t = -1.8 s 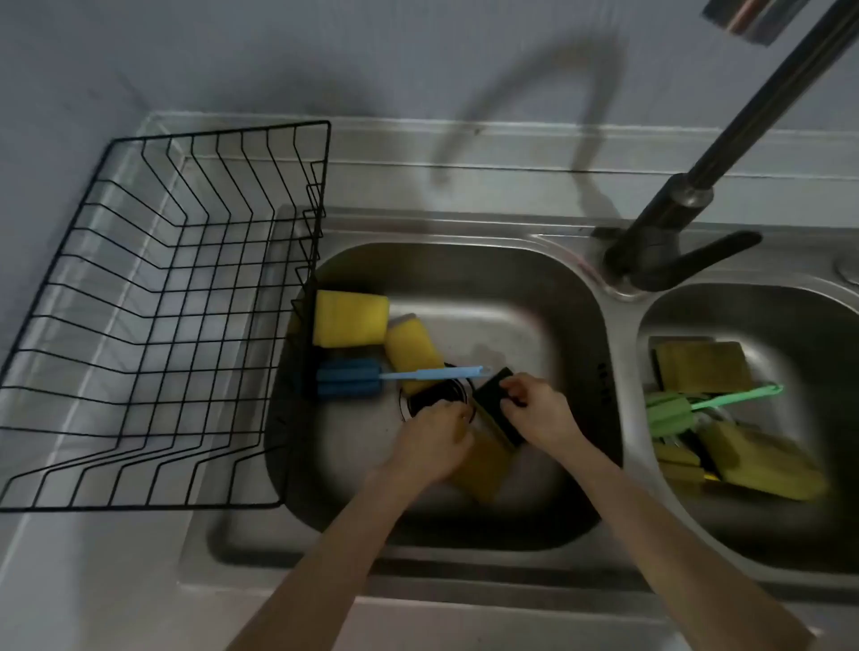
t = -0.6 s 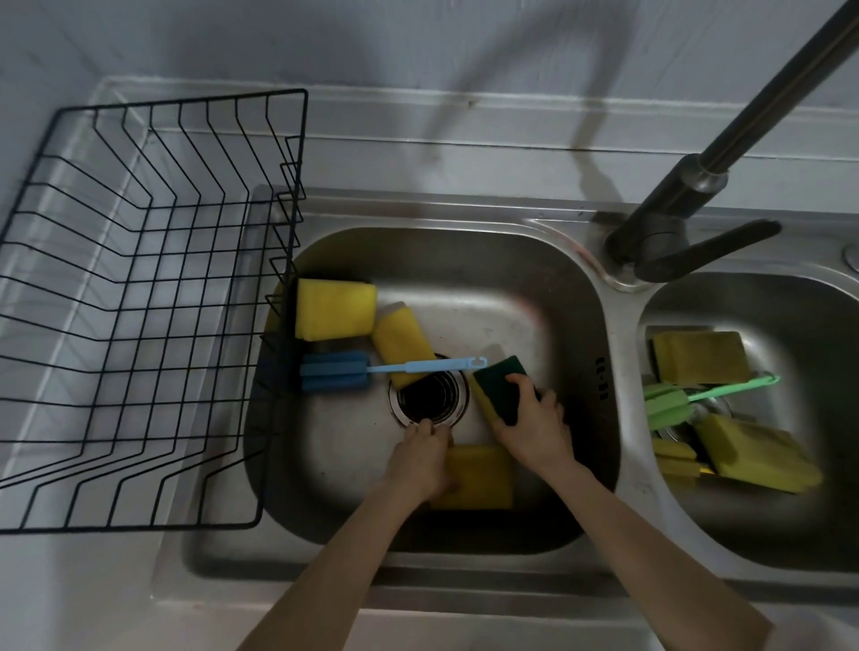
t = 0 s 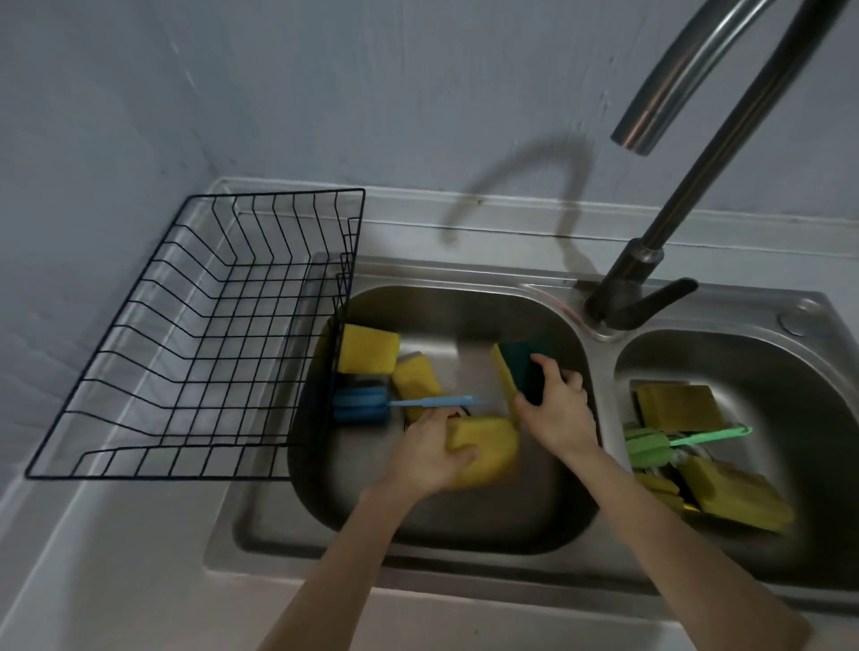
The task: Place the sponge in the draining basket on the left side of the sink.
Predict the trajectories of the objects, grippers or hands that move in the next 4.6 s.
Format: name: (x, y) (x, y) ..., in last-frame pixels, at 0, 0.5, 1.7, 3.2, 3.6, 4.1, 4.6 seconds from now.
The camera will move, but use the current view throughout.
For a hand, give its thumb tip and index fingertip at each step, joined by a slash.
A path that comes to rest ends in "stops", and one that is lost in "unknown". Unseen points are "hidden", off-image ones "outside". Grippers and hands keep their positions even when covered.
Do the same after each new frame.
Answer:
yellow sponge with green scouring pad: (519, 372) (520, 304) (255, 248) (245, 241) (249, 222) (243, 217) (257, 219)
yellow sponge with dark scouring pad: (481, 450) (432, 372) (225, 314) (239, 284) (247, 260) (244, 257) (242, 254)
left hand: (479, 440)/(456, 398) (415, 373)/(386, 316) (200, 335)/(193, 288) (209, 308)/(216, 285) (212, 280)/(222, 257) (220, 278)/(222, 253) (246, 236)/(237, 197)
right hand: (514, 392)/(535, 352) (503, 328)/(540, 271) (248, 254)/(254, 206) (249, 247)/(248, 221) (258, 228)/(254, 203) (254, 218)/(253, 200) (304, 180)/(298, 144)

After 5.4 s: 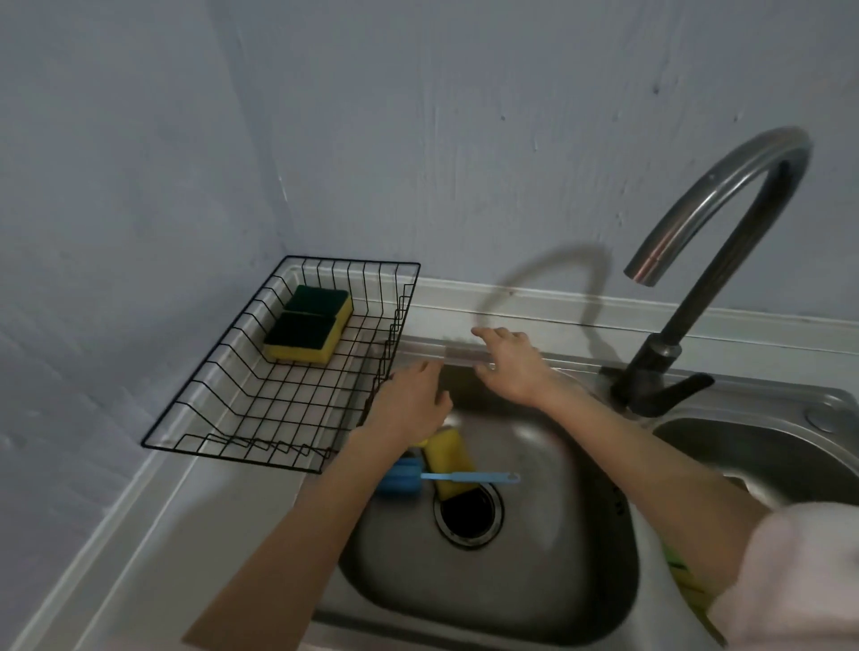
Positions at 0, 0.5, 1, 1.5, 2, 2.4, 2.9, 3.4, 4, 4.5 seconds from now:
yellow sponge with dark scouring pad: (401, 420) (401, 420) (415, 423) (438, 454) (468, 436) (474, 397) (465, 364) (302, 334) (236, 392) (250, 403)
yellow sponge with green scouring pad: (450, 460) (450, 460) (447, 454) (477, 478) (506, 456) (520, 404) (515, 359) (358, 302) (284, 359) (276, 365)
left hand: (448, 388)/(443, 357) (430, 428)/(421, 395) (419, 430)/(403, 389) (438, 461)/(421, 433) (465, 447)/(447, 416) (473, 416)/(455, 370) (466, 380)/(451, 340) (283, 348)/(284, 307) (220, 403)/(222, 371) (235, 416)/(239, 388)
right hand: (474, 362)/(473, 325) (466, 426)/(469, 402) (437, 463)/(454, 430) (463, 481)/(486, 455) (493, 457)/(522, 420) (506, 411)/(544, 396) (496, 356)/(520, 358) (356, 322)/(379, 304) (283, 381)/(298, 342) (290, 390)/(294, 351)

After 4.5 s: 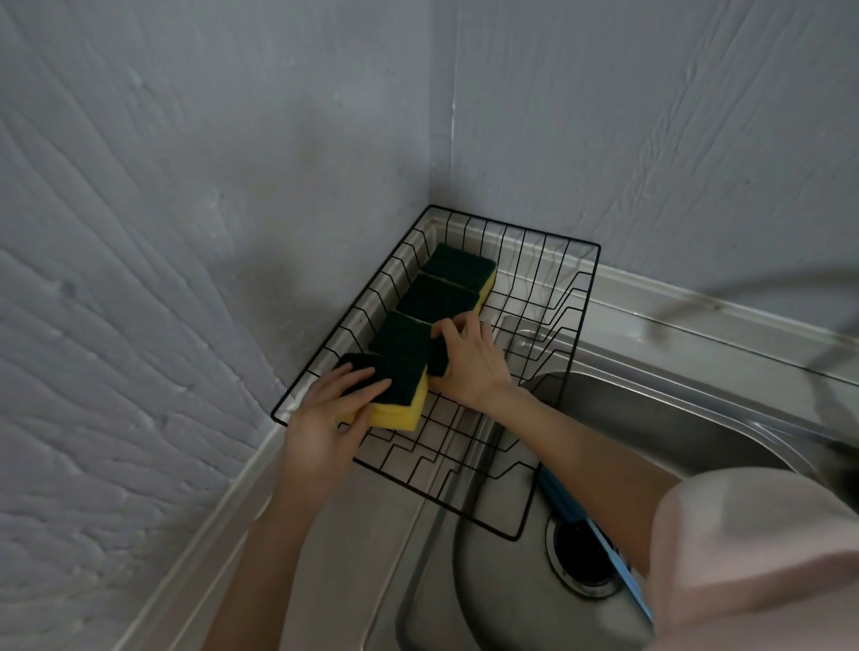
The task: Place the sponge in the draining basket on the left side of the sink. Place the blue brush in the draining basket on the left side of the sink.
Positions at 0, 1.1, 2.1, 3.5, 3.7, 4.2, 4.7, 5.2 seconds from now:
left hand: (370, 405)/(377, 373) (394, 407)/(400, 391) (671, 509)/(670, 472) outside outside outside outside outside
right hand: (424, 377)/(432, 330) (432, 397)/(438, 386) (684, 502)/(669, 474) outside outside outside outside outside

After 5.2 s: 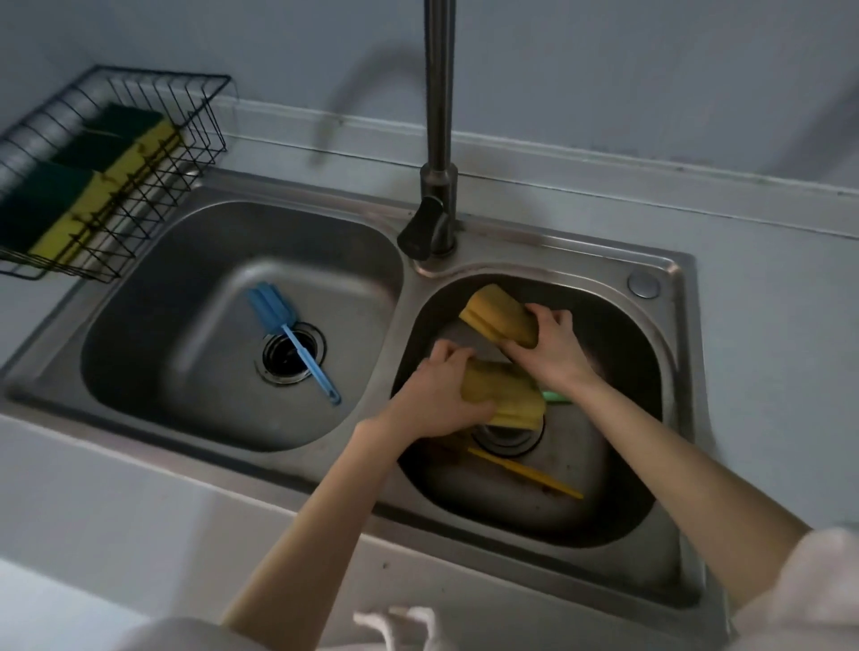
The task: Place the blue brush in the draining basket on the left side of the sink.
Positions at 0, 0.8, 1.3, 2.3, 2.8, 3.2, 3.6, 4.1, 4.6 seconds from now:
worn yellow and green sponge: (499, 317) (335, 275) (218, 220) (95, 110) (85, 77) (100, 89) (95, 97) (107, 98) (107, 98)
worn yellow and green sponge: (502, 395) (249, 319) (88, 230) (13, 145) (27, 131) (53, 144) (54, 146) (40, 136) (47, 108)
left hand: (495, 403)/(478, 344) (218, 309)/(233, 267) (54, 219)/(56, 183) outside outside (20, 128)/(10, 107) (28, 131)/(9, 109) outside outside
right hand: (494, 339)/(521, 301) (307, 289)/(353, 276) (189, 232)/(245, 200) (33, 65)/(99, 62) (53, 59)/(88, 41) (81, 90)/(103, 58) (77, 95)/(95, 63) (80, 76)/(72, 47) (41, 106)/(58, 105)

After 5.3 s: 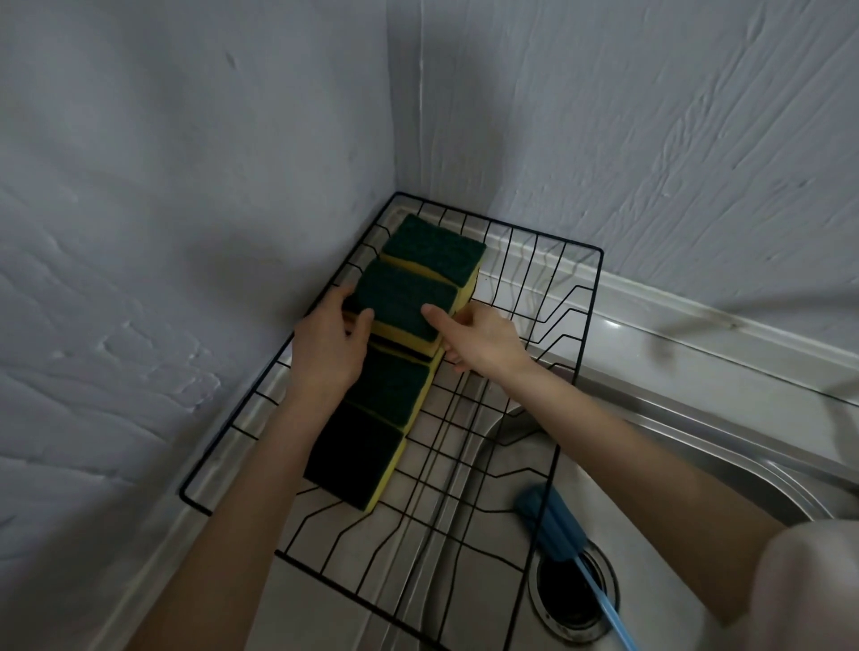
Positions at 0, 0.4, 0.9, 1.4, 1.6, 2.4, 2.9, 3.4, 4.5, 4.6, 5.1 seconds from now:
blue sponge-headed brush: (578, 562) (578, 562) (578, 562) (578, 562) (578, 562) (584, 544) (657, 519) (659, 417) (580, 284) (579, 285) (591, 285)
left hand: (368, 302)/(351, 278) (371, 318)/(349, 276) (605, 451)/(604, 394) (631, 585)/(637, 531) (593, 590)/(603, 525) (569, 561)/(572, 493) (653, 536)/(671, 468) (609, 446)/(602, 363) (533, 302)/(525, 261) (532, 303)/(524, 261) (560, 333)/(553, 280)
right hand: (422, 301)/(441, 337) (454, 302)/(467, 316) (655, 462)/(641, 419) (665, 582)/(657, 546) (644, 598)/(641, 573) (637, 587)/(619, 567) (756, 601)/(721, 565) outside (698, 266)/(682, 261) (695, 267)/(673, 261) (681, 357)/(676, 330)

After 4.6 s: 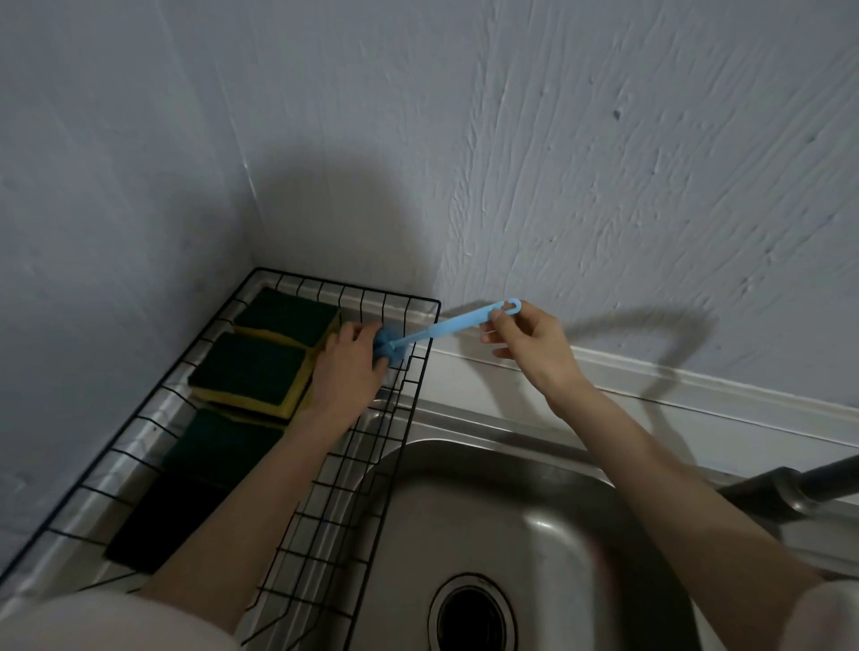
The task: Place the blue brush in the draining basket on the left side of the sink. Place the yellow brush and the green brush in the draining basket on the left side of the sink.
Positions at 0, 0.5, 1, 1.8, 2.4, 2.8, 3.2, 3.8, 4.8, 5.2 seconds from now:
yellow sponge-headed brush: outside outside outside outside outside outside outside outside (415, 433) (421, 387)
left hand: (384, 354)/(375, 318) (389, 379)/(382, 333) (475, 570)/(471, 515) outside outside outside outside outside (328, 454)/(336, 411) (352, 401)/(358, 369)
right hand: (496, 309)/(485, 306) (489, 385)/(493, 363) (554, 585)/(537, 544) outside outside outside outside outside (535, 415)/(513, 406) (504, 372)/(492, 369)

